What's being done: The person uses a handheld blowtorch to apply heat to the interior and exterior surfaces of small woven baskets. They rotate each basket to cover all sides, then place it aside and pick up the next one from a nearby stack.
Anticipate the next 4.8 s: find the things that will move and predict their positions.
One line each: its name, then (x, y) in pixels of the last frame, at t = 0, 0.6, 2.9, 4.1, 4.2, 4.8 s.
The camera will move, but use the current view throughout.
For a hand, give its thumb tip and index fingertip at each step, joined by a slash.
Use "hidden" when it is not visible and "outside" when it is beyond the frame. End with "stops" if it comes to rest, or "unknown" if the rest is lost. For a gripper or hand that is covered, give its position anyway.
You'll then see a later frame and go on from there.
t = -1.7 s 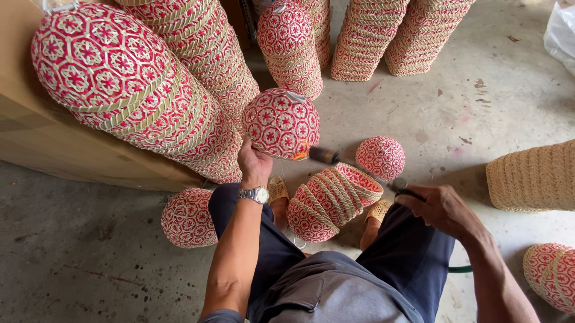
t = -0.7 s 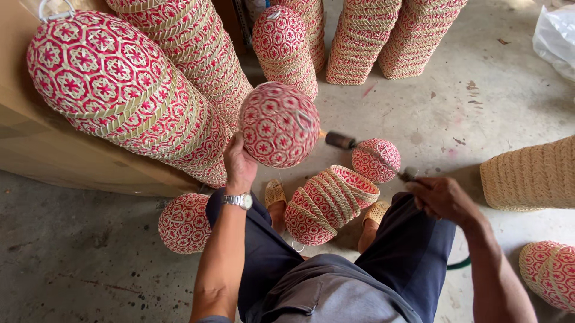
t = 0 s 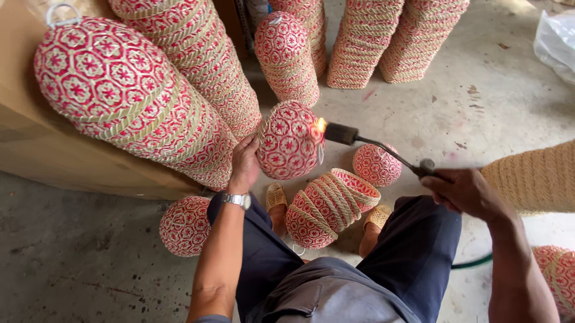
handheld gas blowtorch: (386, 149) (360, 170) (441, 109) (389, 110) (388, 110) (377, 108)
small red-patterned woven basket: (289, 140) (288, 121) (192, 218) (184, 228) stops
small red-patterned woven basket: hidden hidden (270, 116) (275, 129) (276, 132) (294, 106)
left hand: (256, 137)/(263, 133) (260, 139)/(265, 130) (187, 209)/(154, 211) (274, 142)/(266, 149) (276, 148)/(271, 149) (291, 137)/(288, 132)
right hand: (423, 179)/(430, 193) (397, 194)/(403, 209) (457, 150)/(467, 161) (399, 135)/(406, 131) (400, 136)/(407, 132) (396, 139)/(401, 131)

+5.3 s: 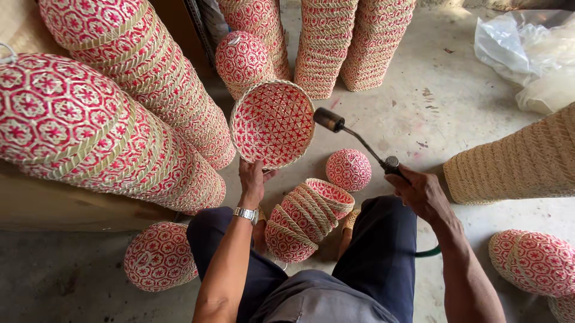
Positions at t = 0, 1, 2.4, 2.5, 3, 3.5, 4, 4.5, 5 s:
handheld gas blowtorch: (364, 144) (346, 153) (353, 110) (353, 109) (333, 136) (316, 170) (313, 179) (323, 191) (315, 165)
small red-patterned woven basket: (272, 125) (283, 126) (308, 163) (313, 165) (329, 208) (287, 157) (257, 147) (237, 144) (264, 154)
left hand: (261, 159)/(253, 145) (268, 161)/(256, 144) (312, 203)/(315, 194) (315, 208)/(318, 198) (292, 190)/(288, 172) (260, 182)/(259, 172) (250, 180)/(240, 172) (243, 183)/(226, 173) (256, 189)/(241, 177)
right hand: (389, 177)/(390, 174) (365, 183)/(372, 172) (350, 159)/(365, 160) (355, 158)/(368, 157) (353, 172)/(363, 166) (340, 195)/(343, 192) (338, 200)/(340, 197) (352, 213)/(354, 211) (341, 190)/(344, 189)

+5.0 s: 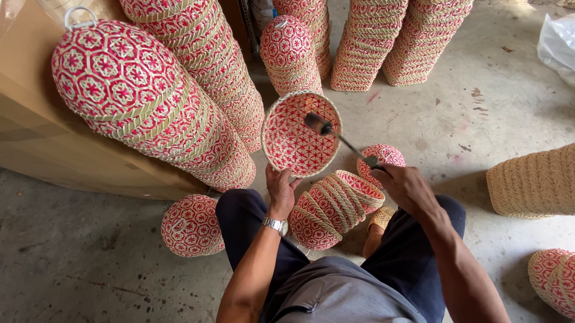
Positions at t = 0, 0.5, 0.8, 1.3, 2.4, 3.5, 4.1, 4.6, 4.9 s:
handheld gas blowtorch: (352, 148) (372, 164) (370, 150) (386, 154) (397, 159) (389, 152) (385, 154) (382, 170) (376, 175)
small red-patterned woven basket: (301, 134) (287, 132) (295, 143) (298, 144) (294, 141) (285, 145) (280, 127) (276, 124) (278, 120)
left hand: (289, 167)/(276, 156) (272, 161)/(261, 150) (265, 157)/(261, 147) (267, 151)/(269, 157) (280, 115)/(292, 102) (245, 139)/(250, 137) (240, 144)/(250, 133) (230, 129)/(237, 123) (231, 120)/(236, 118)
right hand: (377, 175)/(379, 175) (398, 184)/(403, 196) (394, 172)/(400, 189) (409, 183)/(409, 193) (429, 191)/(431, 212) (425, 174)/(427, 196) (418, 182)/(422, 202) (422, 192)/(429, 214) (419, 194)/(426, 215)

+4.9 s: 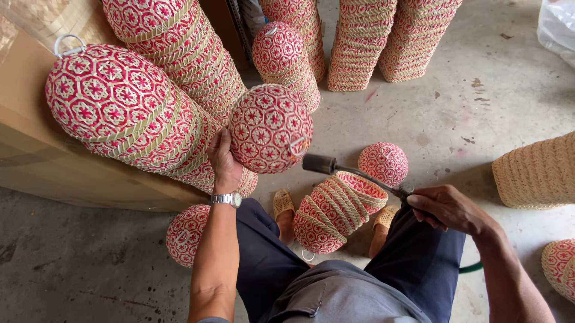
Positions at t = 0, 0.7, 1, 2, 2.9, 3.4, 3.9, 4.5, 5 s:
handheld gas blowtorch: (368, 178) (361, 160) (368, 161) (385, 146) hidden hidden (391, 97) (403, 94) (393, 97)
small red-patterned woven basket: (270, 128) (279, 136) (274, 137) (281, 127) (158, 222) (182, 228) stops
left hand: (223, 131)/(229, 129) (246, 137)/(251, 134) (236, 142)/(242, 134) (244, 138)/(249, 130) (130, 265)/(133, 247) (160, 262)/(161, 255) (188, 232)/(157, 241) (313, 181)/(311, 169) (362, 196)/(354, 193)
right hand: (411, 196)/(420, 216) (397, 184)/(406, 202) (403, 189)/(409, 207) (416, 172)/(424, 192) unknown

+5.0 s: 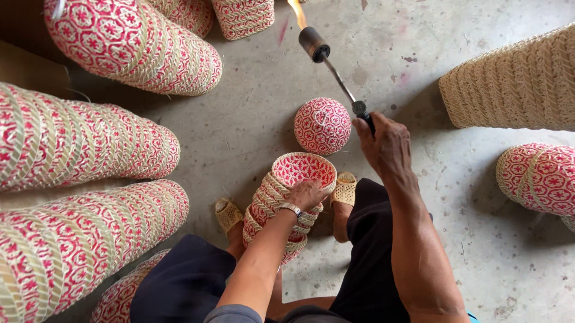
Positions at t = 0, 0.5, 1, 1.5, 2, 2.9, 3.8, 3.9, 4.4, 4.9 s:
handheld gas blowtorch: (340, 81) (346, 76) (339, 74) (344, 98) (322, 207) (354, 239) (351, 206) (342, 202) (336, 175) (292, 273)
small red-patterned woven basket: (323, 127) (323, 127) (333, 128) (248, 89) (186, 110) (206, 209) (249, 245) (272, 248) (314, 276) (262, 211)
left hand: (327, 192)/(317, 185) (330, 140)/(316, 118) (320, 125)/(316, 120) (212, 122)/(216, 114) (163, 162)/(160, 149) (158, 221)/(162, 202) (211, 258)/(225, 230) (236, 264)/(250, 232) (227, 281)/(234, 232) (224, 254)/(226, 235)
right hand: (353, 119)/(367, 125) (360, 119)/(372, 123) (359, 122)/(369, 116) (366, 144)/(373, 134) (377, 246)/(387, 254) (411, 282)/(417, 298) (363, 271)/(380, 271) (354, 269)/(372, 267) (366, 239)/(382, 226) (336, 310)/(350, 290)

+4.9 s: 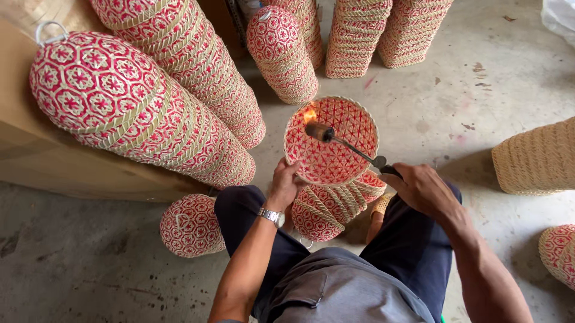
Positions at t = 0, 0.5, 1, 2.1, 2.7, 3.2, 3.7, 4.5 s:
handheld gas blowtorch: (356, 151) (342, 149) (353, 167) (382, 155) (398, 160) (381, 164) (373, 166) (367, 155)
small red-patterned woven basket: (332, 141) (297, 120) (284, 115) (301, 130) (293, 139) (287, 138) (291, 164) (284, 144)
left hand: (297, 162)/(299, 155) (283, 155)/(275, 144) (276, 154)/(265, 145) (271, 149)/(270, 140) (256, 129)/(256, 126) (272, 115)/(290, 107) (285, 142)/(290, 128) (252, 137)/(259, 137)
right hand: (381, 177)/(391, 176) (364, 178)/(373, 176) (382, 194)/(387, 188) (400, 189)/(405, 198) (424, 197)/(428, 218) (413, 199)/(415, 215) (401, 196)/(406, 212) (401, 182)/(406, 200)

